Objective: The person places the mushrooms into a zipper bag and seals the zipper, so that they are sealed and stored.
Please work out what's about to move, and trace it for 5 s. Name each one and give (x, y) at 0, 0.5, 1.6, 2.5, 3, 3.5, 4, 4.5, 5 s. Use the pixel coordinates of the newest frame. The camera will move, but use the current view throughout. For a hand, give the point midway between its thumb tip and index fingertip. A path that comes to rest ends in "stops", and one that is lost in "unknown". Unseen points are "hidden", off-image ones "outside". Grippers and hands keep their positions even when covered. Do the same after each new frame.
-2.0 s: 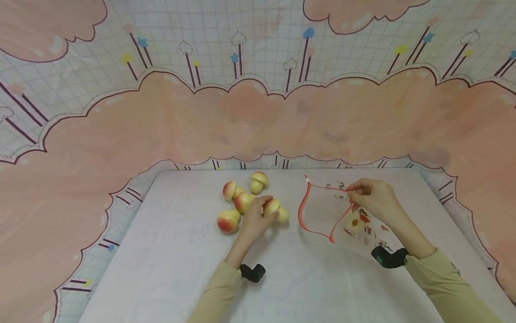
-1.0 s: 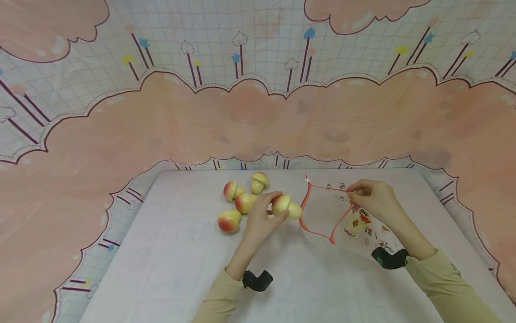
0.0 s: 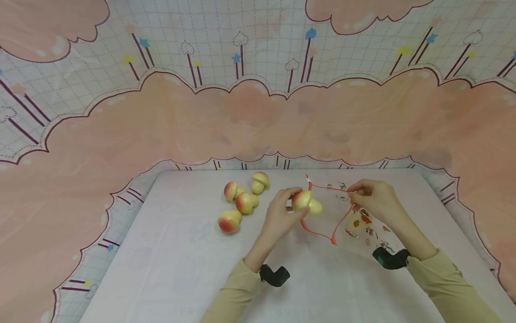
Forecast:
yellow toy mushroom with red cap: (306, 204) (317, 207) (329, 215) (341, 212) stops
left hand: (300, 199) (311, 202) (328, 214) (325, 216) (320, 214) (309, 213) (294, 213) (276, 209) (250, 205)

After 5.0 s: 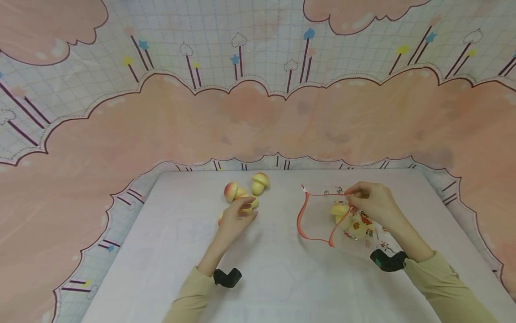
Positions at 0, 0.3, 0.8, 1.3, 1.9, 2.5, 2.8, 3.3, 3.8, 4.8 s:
yellow toy mushroom with red cap: (227, 221) (227, 221) (227, 221) (230, 221) (228, 218) (228, 218) (227, 218) (229, 220) (237, 224) (271, 225)
left hand: (250, 206) (238, 206) (226, 207) (224, 213) (224, 217) (222, 216) (222, 216) (224, 218) (232, 222) (266, 223)

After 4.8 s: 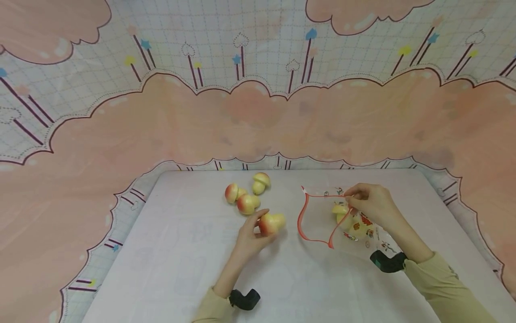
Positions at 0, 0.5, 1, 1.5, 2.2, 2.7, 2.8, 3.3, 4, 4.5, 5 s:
yellow toy mushroom with red cap: (272, 224) (292, 221) (310, 219) (320, 218) (332, 223) (334, 217) stops
left hand: (267, 223) (288, 221) (307, 219) (315, 218) (321, 222) (318, 221) (317, 220) (311, 218) (290, 209) (271, 200) (253, 192)

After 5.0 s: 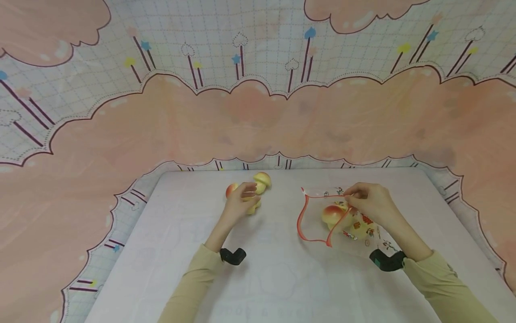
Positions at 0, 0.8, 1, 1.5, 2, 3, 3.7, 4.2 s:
yellow toy mushroom with red cap: (252, 206) (252, 206) (252, 206) (249, 204) (250, 204) (250, 205) (254, 209) (261, 214)
left hand: (253, 192) (241, 191) (240, 193) (241, 199) (244, 201) (245, 203) (247, 208) (253, 214)

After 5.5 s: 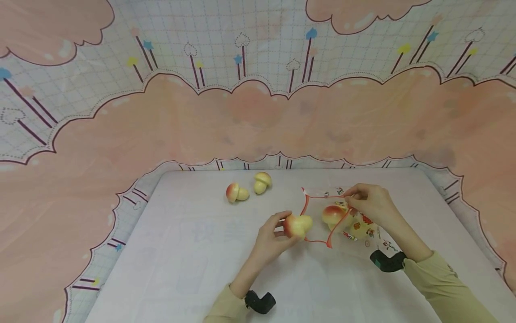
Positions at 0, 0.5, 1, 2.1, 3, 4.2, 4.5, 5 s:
yellow toy mushroom with red cap: (298, 226) (316, 225) (324, 224) (331, 231) (335, 237) (331, 234) stops
left hand: (291, 225) (310, 224) (319, 224) (317, 222) (322, 226) (282, 214) (274, 212) (254, 204)

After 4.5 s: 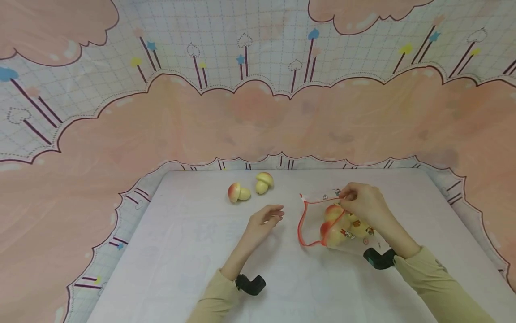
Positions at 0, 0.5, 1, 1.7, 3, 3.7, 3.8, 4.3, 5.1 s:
yellow toy mushroom with red cap: (239, 193) (239, 193) (239, 193) (239, 193) (240, 192) (239, 193) (239, 194) (240, 196) (254, 206)
left hand: (275, 212) (256, 204) (242, 196) (227, 185) (231, 188) (232, 189) (231, 190) (231, 193) (245, 204)

